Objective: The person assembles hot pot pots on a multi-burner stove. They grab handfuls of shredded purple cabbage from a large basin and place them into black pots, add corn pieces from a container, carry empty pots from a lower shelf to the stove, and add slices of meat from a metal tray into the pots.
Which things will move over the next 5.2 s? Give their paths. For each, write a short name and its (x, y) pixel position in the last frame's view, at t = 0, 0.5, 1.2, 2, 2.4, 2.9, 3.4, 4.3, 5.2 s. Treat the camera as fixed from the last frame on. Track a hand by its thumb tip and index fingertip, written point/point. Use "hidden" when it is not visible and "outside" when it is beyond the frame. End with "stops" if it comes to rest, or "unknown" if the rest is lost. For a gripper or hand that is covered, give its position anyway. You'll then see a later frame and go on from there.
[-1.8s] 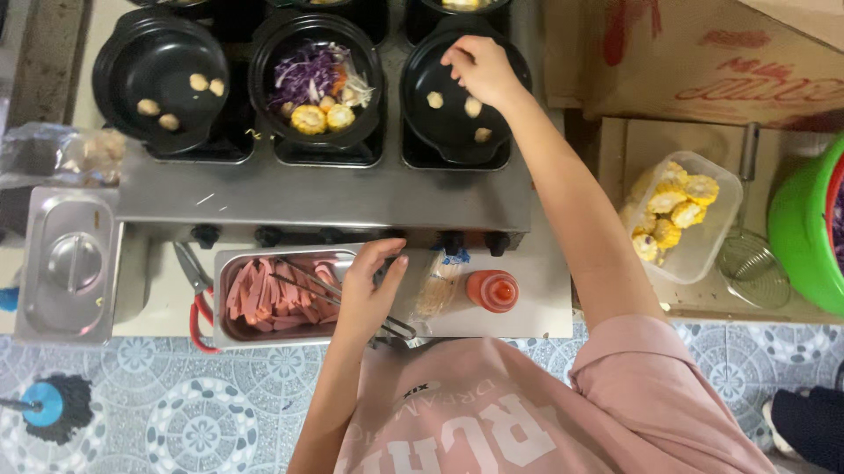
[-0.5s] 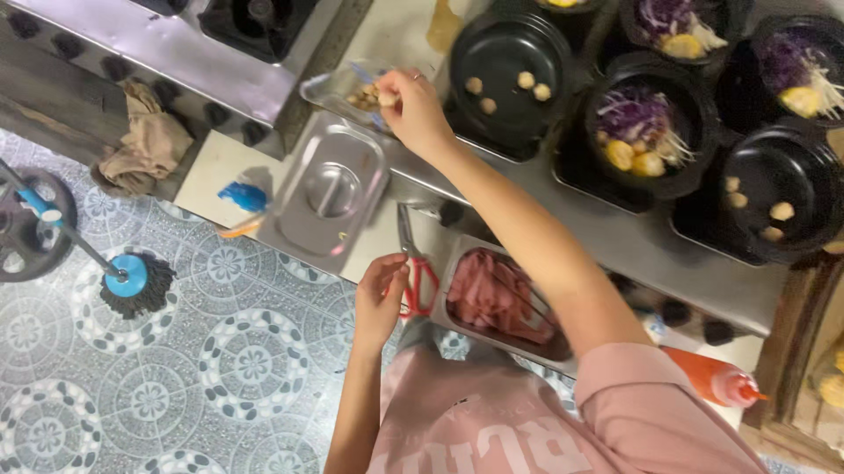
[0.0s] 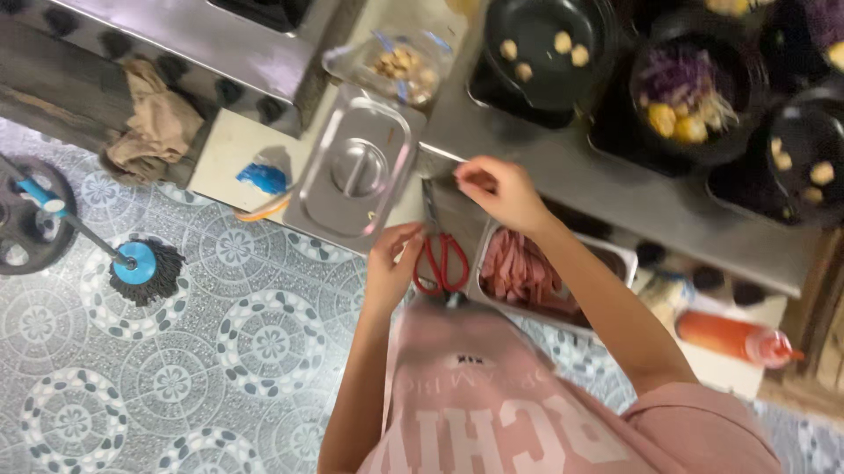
yellow corn cob slice: hidden hidden hidden hidden hidden outside outside outside (812, 177)
left hand: (415, 236)/(417, 226) (572, 315)/(576, 303) (825, 470)/(834, 468) outside outside outside outside outside (728, 130)/(735, 120)
right hand: (461, 184)/(459, 175) (673, 337)/(695, 333) outside outside outside outside outside/(840, 325) outside outside

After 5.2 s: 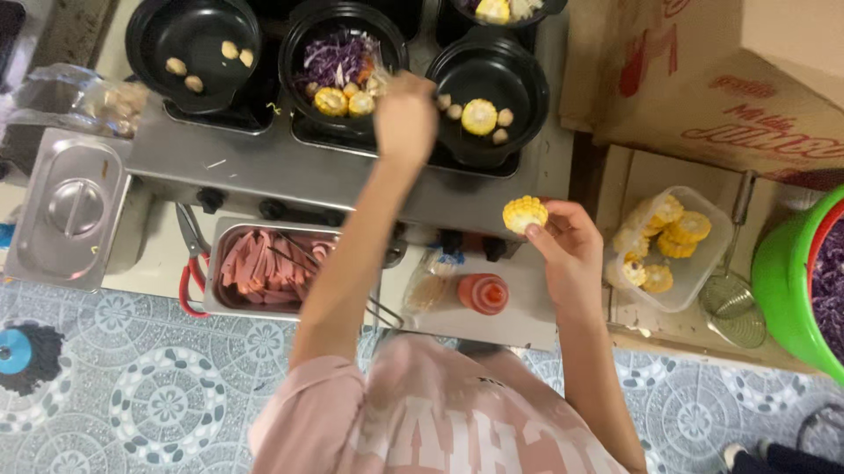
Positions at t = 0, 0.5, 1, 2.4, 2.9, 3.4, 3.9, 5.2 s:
yellow corn cob slice: (525, 213) (482, 207) (479, 206) (241, 175) (222, 105) (206, 43) stops
yellow corn cob slice: (331, 101) (340, 101) (387, 104) (241, 155) (231, 32) (226, 42) stops
left hand: (426, 97)/(429, 87) (342, 110)/(320, 84) (398, 123)/(388, 102) (258, 177)/(242, 147) (238, 35)/outside (261, 168)/(275, 171) (357, 312)/(359, 309) (774, 407)/(772, 389)
right hand: (532, 227)/(541, 208) (491, 219)/(499, 200) (488, 223)/(498, 199) (289, 211)/(283, 166) (351, 228)/(349, 211) (357, 225)/(346, 223) (411, 300)/(417, 287) (816, 404)/(834, 393)

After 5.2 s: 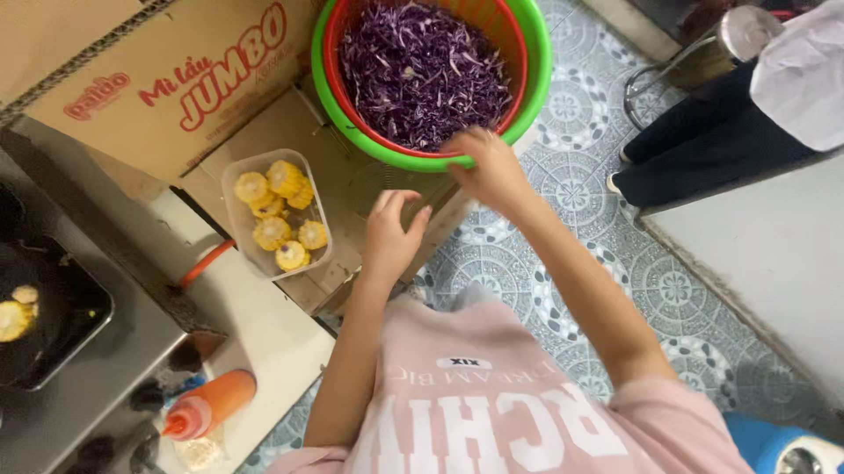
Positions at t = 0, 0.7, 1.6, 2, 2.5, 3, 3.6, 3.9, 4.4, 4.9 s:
handful of shredded purple cabbage: hidden hidden (392, 59) (407, 52) (241, 126) outside outside stops
left hand: (427, 210)/(417, 198) (401, 180)/(387, 178) (399, 189)/(386, 191) (412, 154)/(398, 154) (296, 211)/(285, 213) (110, 349)/(96, 348) (74, 375)/(62, 374) (93, 361)/(76, 355) (205, 306)/(191, 297) (402, 215)/(388, 203)
right hand: (454, 171)/(449, 154) (400, 116)/(382, 97) (377, 56)/(364, 41) (392, 33)/(374, 22) (233, 109)/(214, 109) outside outside outside (231, 214)/(227, 205) (440, 118)/(425, 77)

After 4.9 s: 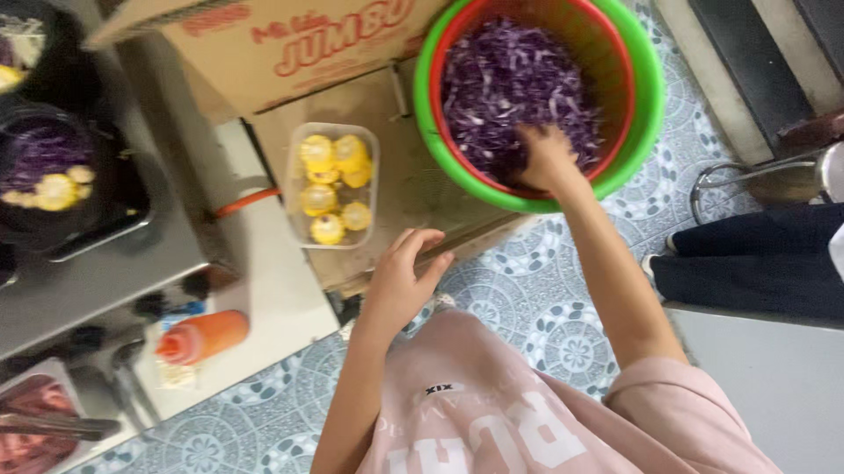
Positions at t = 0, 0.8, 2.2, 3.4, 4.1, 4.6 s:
handful of shredded purple cabbage: hidden (525, 107) (519, 118) (22, 382) outside outside
left hand: (450, 255)/(440, 236) (498, 232)/(485, 213) (484, 229)/(470, 218) (30, 437)/(52, 405) outside outside
right hand: (515, 160)/(518, 116) (519, 125)/(523, 92) (522, 103)/(517, 86) (47, 382)/(8, 376) outside outside

